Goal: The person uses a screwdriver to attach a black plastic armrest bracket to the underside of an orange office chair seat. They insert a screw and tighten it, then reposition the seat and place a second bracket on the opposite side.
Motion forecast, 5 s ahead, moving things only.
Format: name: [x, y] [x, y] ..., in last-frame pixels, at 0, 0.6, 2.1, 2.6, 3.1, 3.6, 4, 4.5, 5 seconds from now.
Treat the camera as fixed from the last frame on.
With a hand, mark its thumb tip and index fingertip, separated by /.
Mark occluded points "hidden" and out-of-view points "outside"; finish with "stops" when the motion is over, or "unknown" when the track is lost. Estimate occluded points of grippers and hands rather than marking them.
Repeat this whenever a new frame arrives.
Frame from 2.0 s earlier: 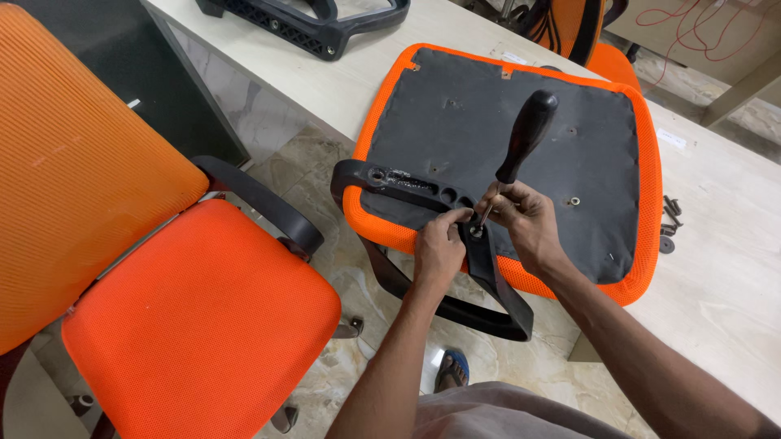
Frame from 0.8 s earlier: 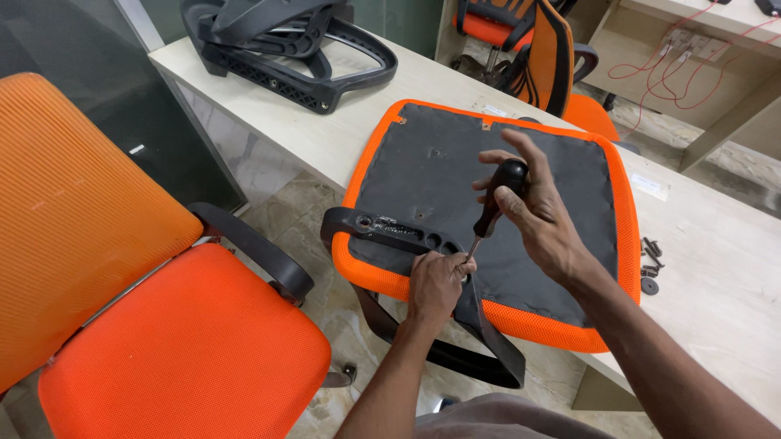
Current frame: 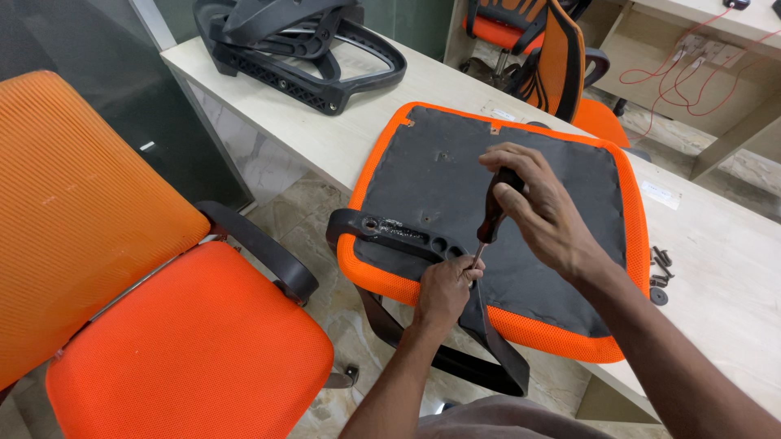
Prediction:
black-handled screwdriver: [491, 224] [497, 231] [502, 233] [488, 234] [489, 236] [502, 232] [497, 230] [495, 236] [503, 235]
right hand: [495, 190]/[488, 170] [489, 220]/[502, 186] [496, 210]/[516, 181] [484, 221]/[480, 179] [486, 225]/[482, 188] [494, 206]/[508, 171] [487, 206]/[493, 170] [498, 218]/[487, 185] [501, 220]/[499, 185]

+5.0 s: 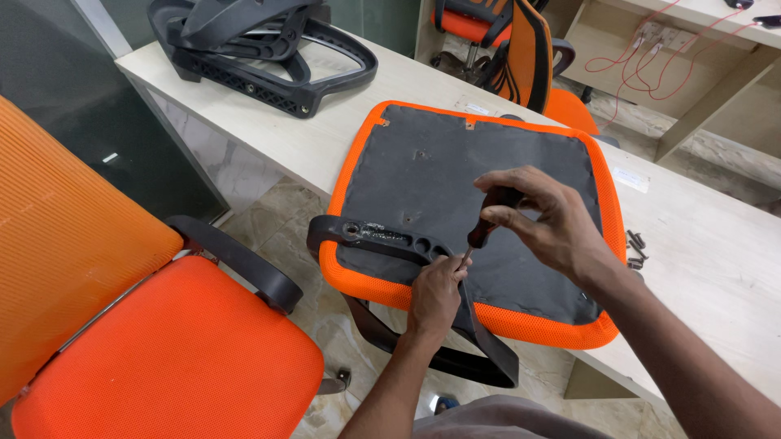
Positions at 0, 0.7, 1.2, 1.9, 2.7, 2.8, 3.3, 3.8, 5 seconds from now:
left hand: [464, 268]/[467, 262] [455, 271]/[462, 260] [454, 270]/[459, 258] [462, 271]/[462, 263] [451, 277]/[454, 261] [456, 282]/[454, 264] [455, 275]/[454, 272] [449, 266]/[457, 258] [457, 267]/[464, 265]
right hand: [478, 217]/[473, 182] [486, 208]/[474, 172] [478, 213]/[459, 180] [479, 207]/[483, 180] [499, 212]/[484, 183] [496, 214]/[483, 185] [495, 219]/[479, 187] [484, 197]/[469, 163] [482, 210]/[489, 179]

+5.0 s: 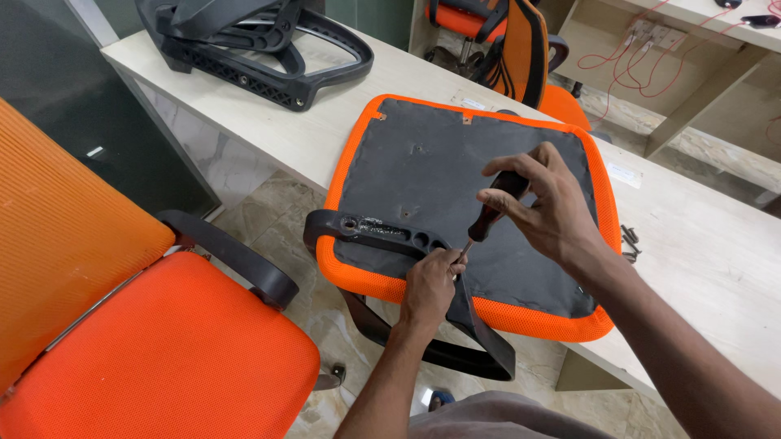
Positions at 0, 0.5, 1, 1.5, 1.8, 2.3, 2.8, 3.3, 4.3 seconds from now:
black-handled screwdriver: [482, 224] [473, 228] [478, 235] [476, 234] [471, 238] [476, 231] stops
right hand: [482, 204]/[489, 173] [481, 204]/[470, 167] [488, 215]/[469, 176] [472, 217]/[482, 183] [471, 225]/[461, 189] [475, 218]/[484, 187] [475, 199]/[474, 167] [476, 215]/[460, 180] [485, 216]/[472, 182]

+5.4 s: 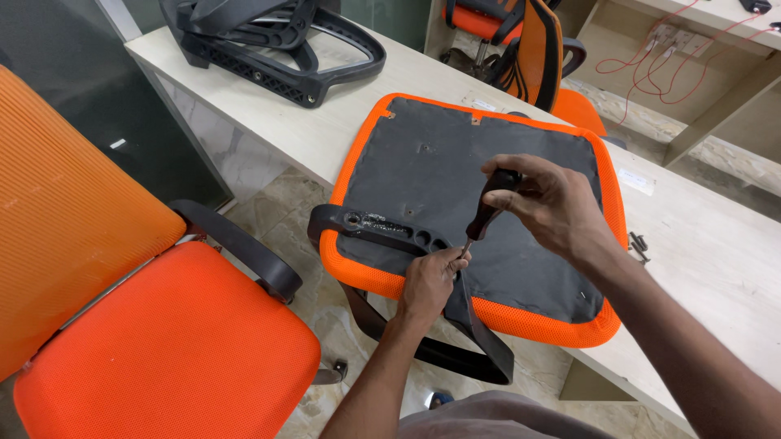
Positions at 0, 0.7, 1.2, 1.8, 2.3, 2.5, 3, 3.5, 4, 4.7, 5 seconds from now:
left hand: [459, 264]/[467, 252] [463, 262]/[460, 254] [455, 263]/[466, 252] [459, 264]/[463, 260] stops
right hand: [486, 201]/[485, 171] [482, 194]/[487, 163] [491, 204]/[478, 180] [501, 195]/[473, 178] [485, 196]/[470, 162] [482, 203]/[470, 173] [478, 213]/[462, 184] [477, 207]/[474, 176] [489, 203]/[476, 173] [503, 203]/[493, 174] [497, 203]/[501, 178]

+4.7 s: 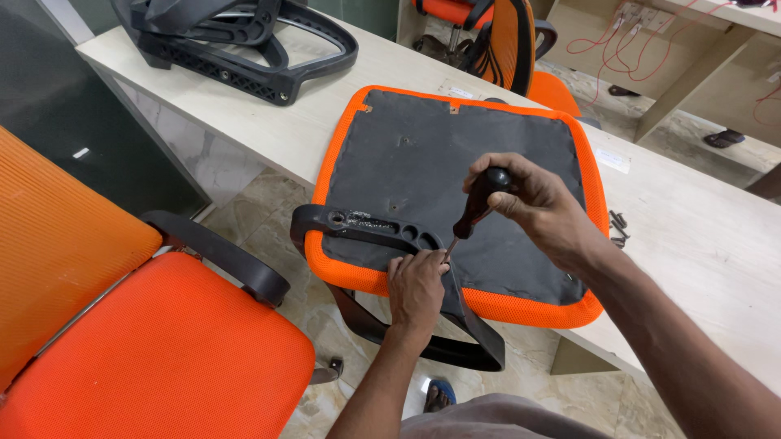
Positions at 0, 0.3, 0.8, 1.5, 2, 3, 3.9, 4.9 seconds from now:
black-handled screwdriver: [467, 221] [467, 218] [459, 217] [461, 218] [461, 214] [575, 213] [704, 248] [707, 245]
orange chair seat with black underside: [458, 202] [458, 202] [458, 202] [458, 202] [458, 202] [508, 189] [532, 178] [541, 180]
left hand: [445, 263]/[445, 255] [449, 259]/[445, 256] [445, 263]/[445, 261] [446, 264]/[445, 260] [445, 261]/[443, 255] [546, 258]/[547, 251] [621, 270]/[619, 267] [628, 272]/[624, 267]
right hand: [485, 197]/[472, 168] [479, 197]/[481, 171] [467, 198]/[457, 186] [469, 200]/[463, 184] [501, 192]/[493, 174] [616, 231]/[599, 230] [713, 281]/[701, 279] [597, 221]/[597, 211]

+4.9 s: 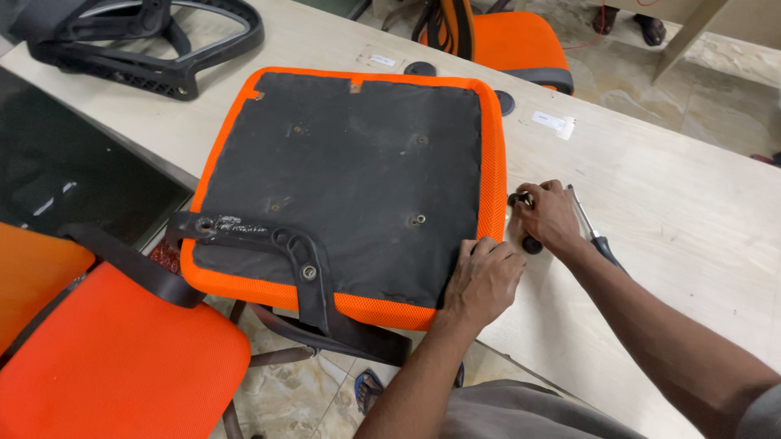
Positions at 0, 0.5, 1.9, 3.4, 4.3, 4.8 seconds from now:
left hand: [519, 270]/[518, 264] [520, 269]/[520, 262] [523, 269]/[522, 265] [525, 224]/[516, 226] [488, 214]/[484, 214] [472, 208]/[477, 211]
right hand: [518, 203]/[521, 190] [521, 209]/[527, 198] [544, 211]/[547, 206] [549, 214]/[540, 213] [537, 213]/[547, 211] [554, 198]/[557, 198]

